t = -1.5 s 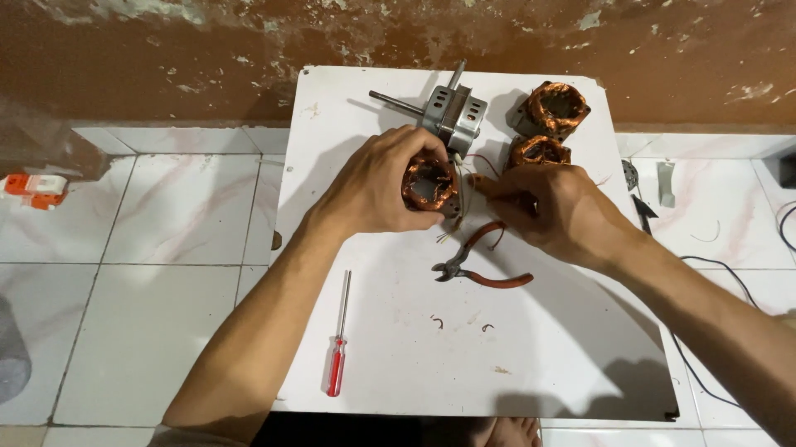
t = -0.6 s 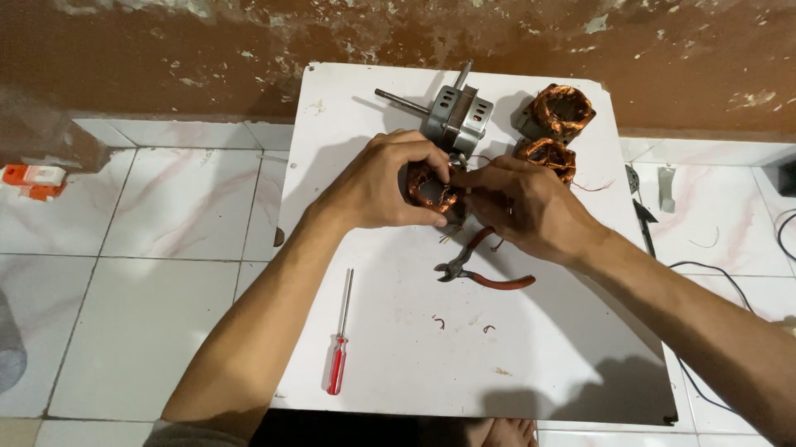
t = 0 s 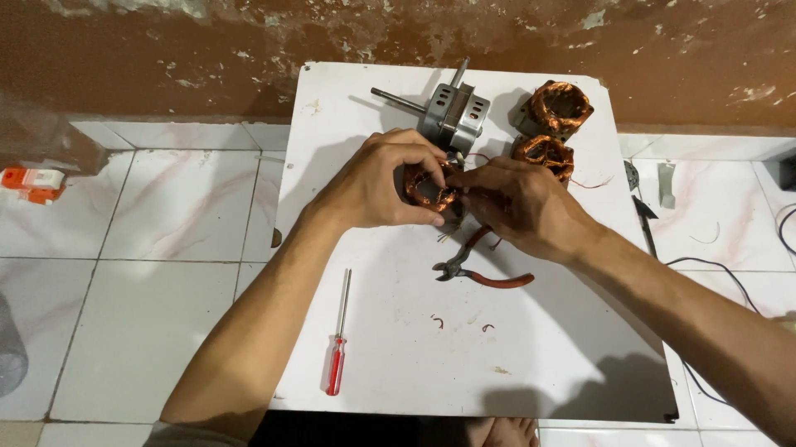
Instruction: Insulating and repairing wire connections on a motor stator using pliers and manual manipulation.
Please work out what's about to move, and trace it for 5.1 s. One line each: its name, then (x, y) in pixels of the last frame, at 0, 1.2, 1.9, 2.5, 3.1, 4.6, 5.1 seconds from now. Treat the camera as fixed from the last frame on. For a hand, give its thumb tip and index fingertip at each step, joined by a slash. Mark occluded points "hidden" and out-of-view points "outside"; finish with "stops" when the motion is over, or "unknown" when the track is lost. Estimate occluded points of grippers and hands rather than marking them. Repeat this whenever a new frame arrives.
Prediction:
red-handled cutting pliers: (470, 267) (470, 267) (470, 265) (477, 269) (485, 203) (468, 197) (475, 197)
thin stator lead wires: (455, 183) (456, 180) (474, 184) stops
left hand: (437, 221)/(439, 189) (448, 188)/(439, 192) (450, 183)/(438, 186) (440, 188)/(439, 184) (433, 191)/(433, 191) stops
right hand: (472, 202)/(454, 186) (477, 212)/(457, 184) (478, 286)/(478, 239) (500, 293)/(497, 243) (488, 224)/(516, 174) (468, 197)/(485, 168) (476, 215)/(488, 152)

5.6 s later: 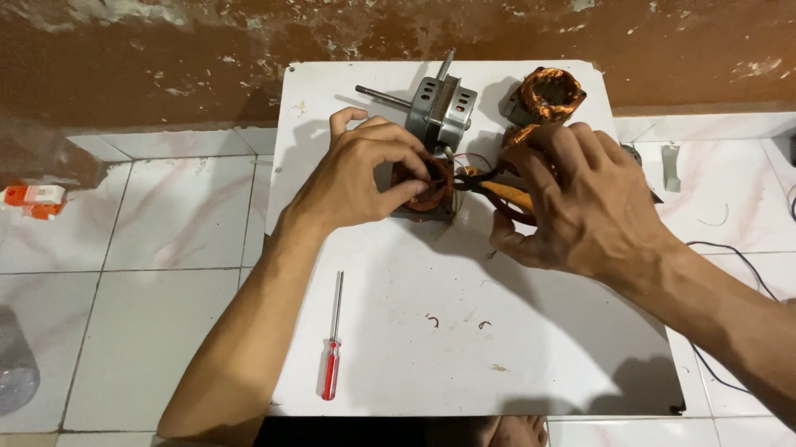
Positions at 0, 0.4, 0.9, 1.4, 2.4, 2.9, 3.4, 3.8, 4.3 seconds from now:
red-handled cutting pliers: (488, 187) (469, 189) (460, 189) (460, 189) (478, 250) (470, 256) (467, 257) stops
thin stator lead wires: (462, 179) (462, 179) (462, 179) (462, 179) (462, 179) (462, 179) (462, 179) (457, 196) (455, 198)
right hand: (491, 232)/(511, 143) (471, 217)/(484, 149) (467, 204)/(471, 152) (461, 198)/(476, 166) (501, 270)/(501, 217) (484, 277)/(483, 229) (472, 286)/(482, 233) (468, 229)/(454, 214) (461, 239)/(465, 230)

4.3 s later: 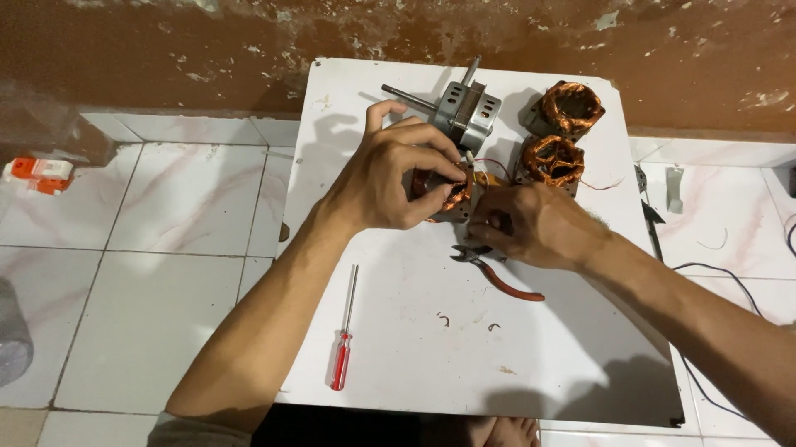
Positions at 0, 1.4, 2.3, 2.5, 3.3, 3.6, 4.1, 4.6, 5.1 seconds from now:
thin stator lead wires: (476, 199) (476, 173) (476, 179) (474, 184) (483, 189) (487, 190) (487, 195) (483, 194) (482, 200)
left hand: (445, 189)/(457, 188) (469, 174)/(463, 172) (462, 183)/(456, 181) (464, 188)/(457, 185) (473, 188)/(467, 181) (475, 190)/(466, 186) (472, 191)/(464, 187) (471, 192)/(466, 189) (473, 199)/(464, 200)
right hand: (479, 239)/(482, 231) (473, 179)/(475, 180) (481, 196)/(481, 180) (479, 194)/(480, 190) (488, 190)/(483, 202) (500, 184)/(494, 196) (509, 203)/(508, 206) (493, 200)/(491, 201) (488, 203)/(480, 202)

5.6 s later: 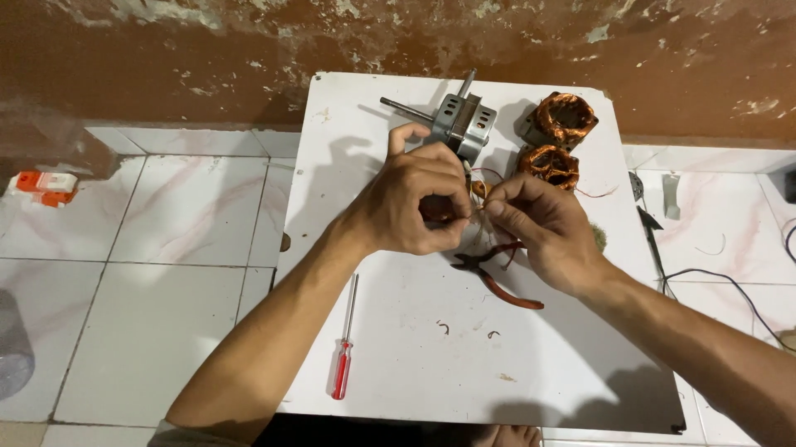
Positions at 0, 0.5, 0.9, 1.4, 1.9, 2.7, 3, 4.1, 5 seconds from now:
thin stator lead wires: (481, 209) (503, 199) (494, 205) (485, 206) stops
left hand: (464, 219)/(458, 219) (493, 229)/(458, 224) (486, 207)/(480, 201) (480, 195)/(470, 199) (473, 183)/(463, 187) (480, 195)/(473, 199) stops
right hand: (493, 207)/(489, 213) (517, 193)/(511, 203) (500, 203)/(496, 215) (488, 225)/(484, 216) (496, 237)/(498, 243) (495, 205)/(493, 209) (500, 192)/(496, 234) (493, 206)/(501, 195) (486, 210)/(503, 194)

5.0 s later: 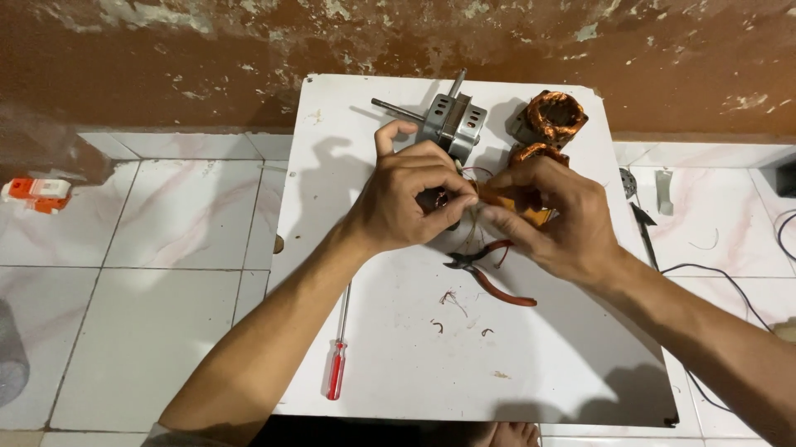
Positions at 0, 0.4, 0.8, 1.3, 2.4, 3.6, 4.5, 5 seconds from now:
thin stator lead wires: (480, 201) (480, 200) (479, 198) (477, 184) (473, 177) (469, 184) (460, 185) (455, 189)
left hand: (474, 194)/(467, 197) (475, 193)/(469, 196) (473, 190)/(465, 196) (468, 176)/(462, 179) (469, 162)/(460, 166) (455, 174)/(449, 181) (452, 179)/(449, 176) (439, 173)/(432, 182)
right hand: (479, 207)/(496, 191) (489, 199)/(486, 209) (483, 205)/(488, 190) (486, 173)/(486, 191) (480, 183)/(478, 180) (482, 188)/(481, 186) (476, 199)/(466, 185) (465, 194)/(473, 211)

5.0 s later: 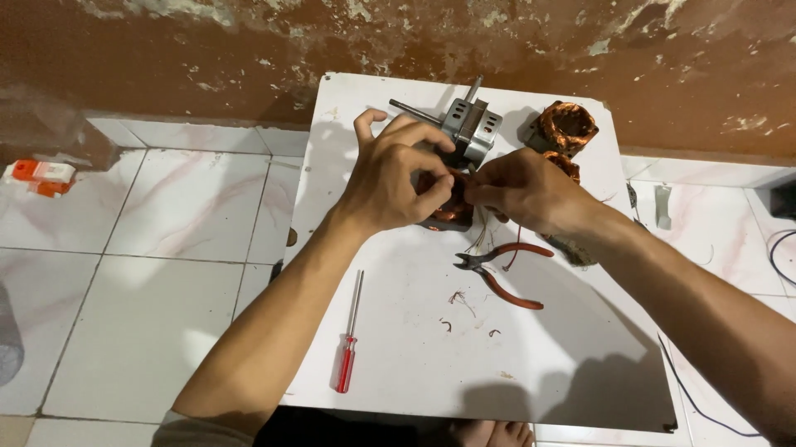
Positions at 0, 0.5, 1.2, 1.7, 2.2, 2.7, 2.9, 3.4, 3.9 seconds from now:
left hand: (452, 175)/(443, 184) (454, 171)/(439, 185) (455, 180)/(441, 192) (452, 194)/(445, 192) (455, 193)/(450, 192) (452, 196)/(455, 196) (450, 186)/(450, 184) (448, 192)/(441, 196) (447, 199)/(439, 196)
right hand: (475, 197)/(482, 215) (470, 200)/(472, 196) (472, 205)/(463, 195) (470, 197)/(462, 192) (475, 201)/(465, 193) stops

